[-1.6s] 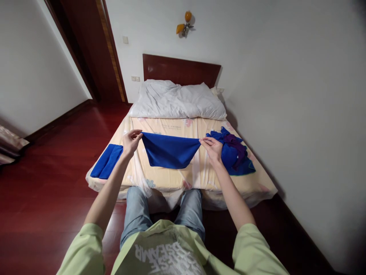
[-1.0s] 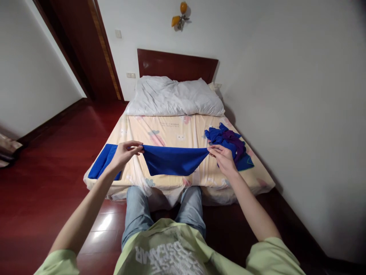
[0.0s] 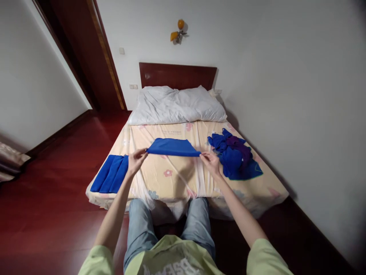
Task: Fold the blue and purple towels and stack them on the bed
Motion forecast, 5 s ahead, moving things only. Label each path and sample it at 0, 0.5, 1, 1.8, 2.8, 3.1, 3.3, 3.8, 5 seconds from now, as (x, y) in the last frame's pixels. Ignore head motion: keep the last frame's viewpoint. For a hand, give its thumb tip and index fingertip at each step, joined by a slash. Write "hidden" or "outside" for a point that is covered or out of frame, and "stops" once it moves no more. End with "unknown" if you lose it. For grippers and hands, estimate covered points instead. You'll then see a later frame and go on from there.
blue square towel: (173, 147) (172, 169) (173, 170) (172, 172) (172, 172) (173, 172) (173, 173) (172, 172) (172, 169)
left hand: (148, 153)/(147, 149) (154, 185)/(153, 185) (151, 186)/(151, 185) (154, 177)/(154, 179) (155, 177)/(154, 181) (159, 157)/(157, 163) (160, 149)/(159, 152) (160, 150)/(158, 148) (169, 169)/(168, 162)
right hand: (200, 156)/(202, 155) (188, 183)/(191, 185) (190, 185)/(192, 186) (185, 157)/(185, 159) (185, 152)/(185, 153) (185, 152)/(185, 154) (186, 151)/(185, 153) (186, 151)/(186, 152) (179, 164)/(181, 159)

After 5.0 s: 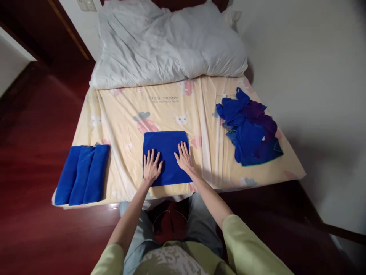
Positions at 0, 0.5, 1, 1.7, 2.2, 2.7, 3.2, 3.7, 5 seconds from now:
blue square towel: (167, 157) (167, 157) (167, 157) (167, 157) (165, 157) (165, 157) (167, 162) (167, 169) (167, 161)
left hand: (162, 163)/(159, 153) (157, 180)/(156, 168) (156, 196)/(156, 182) (144, 207)/(143, 197) (147, 187)/(145, 183) (143, 190)/(145, 182) (139, 198)/(145, 195) (141, 207)/(150, 199) (143, 187)/(144, 186)
right hand: (175, 155)/(179, 145) (176, 176)/(178, 163) (180, 189)/(177, 176) (200, 204)/(196, 198) unknown

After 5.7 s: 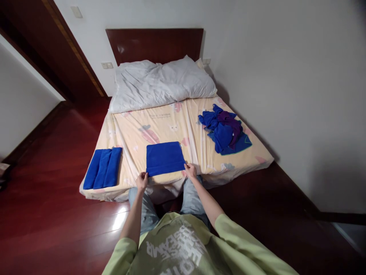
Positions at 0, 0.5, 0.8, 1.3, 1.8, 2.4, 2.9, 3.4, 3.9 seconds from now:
left hand: (147, 173)/(147, 173) (146, 175)/(147, 175) (152, 176)/(155, 170) (150, 175)/(155, 167) (148, 183)/(154, 176) (148, 171)/(147, 169) (147, 169)/(146, 168) (150, 173)/(152, 169) (147, 177)/(153, 169)
right hand: (185, 164)/(185, 166) (188, 168)/(187, 166) (185, 171)/(181, 166) (183, 168)/(179, 163) (187, 175)/(179, 170) (184, 163)/(183, 161) (183, 162)/(183, 162) (182, 168)/(177, 164) (184, 169)/(177, 164)

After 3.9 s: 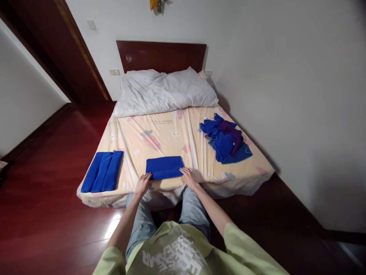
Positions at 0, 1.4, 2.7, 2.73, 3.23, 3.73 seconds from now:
blue square towel: (165, 167) (166, 171) (166, 161) (164, 162) (158, 165) (93, 172)
left hand: (147, 183)/(153, 174) (152, 180)/(153, 174) (151, 167)/(152, 164) (152, 168)/(153, 165) (147, 172)/(150, 170) (94, 197)/(98, 188)
right hand: (185, 176)/(178, 170) (182, 177)/(178, 171) (181, 163)/(180, 160) (181, 164)/(179, 161) (179, 164)/(175, 163) (113, 153)/(110, 156)

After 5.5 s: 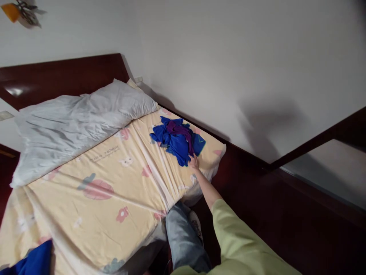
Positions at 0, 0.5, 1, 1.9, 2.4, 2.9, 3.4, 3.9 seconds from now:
purple towel: (183, 133) (182, 132) (159, 174) (147, 223) (140, 233) (146, 223) (143, 230) (138, 240)
right hand: (190, 162)/(189, 156) (188, 156)/(186, 150) (143, 232)/(135, 235) outside/(144, 263) unknown

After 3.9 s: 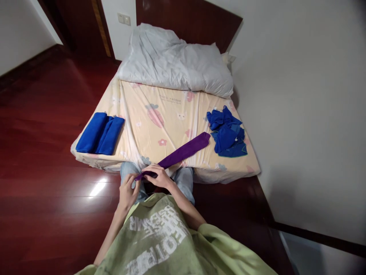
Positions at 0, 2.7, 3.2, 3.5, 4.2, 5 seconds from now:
purple towel: (178, 155) (155, 166) (166, 153) (167, 152) (174, 162) (179, 122)
right hand: (145, 176)/(142, 172) (232, 161)/(229, 160) (243, 146)/(241, 145) (250, 148)/(246, 148) (264, 164)/(262, 164) (256, 113)/(251, 118)

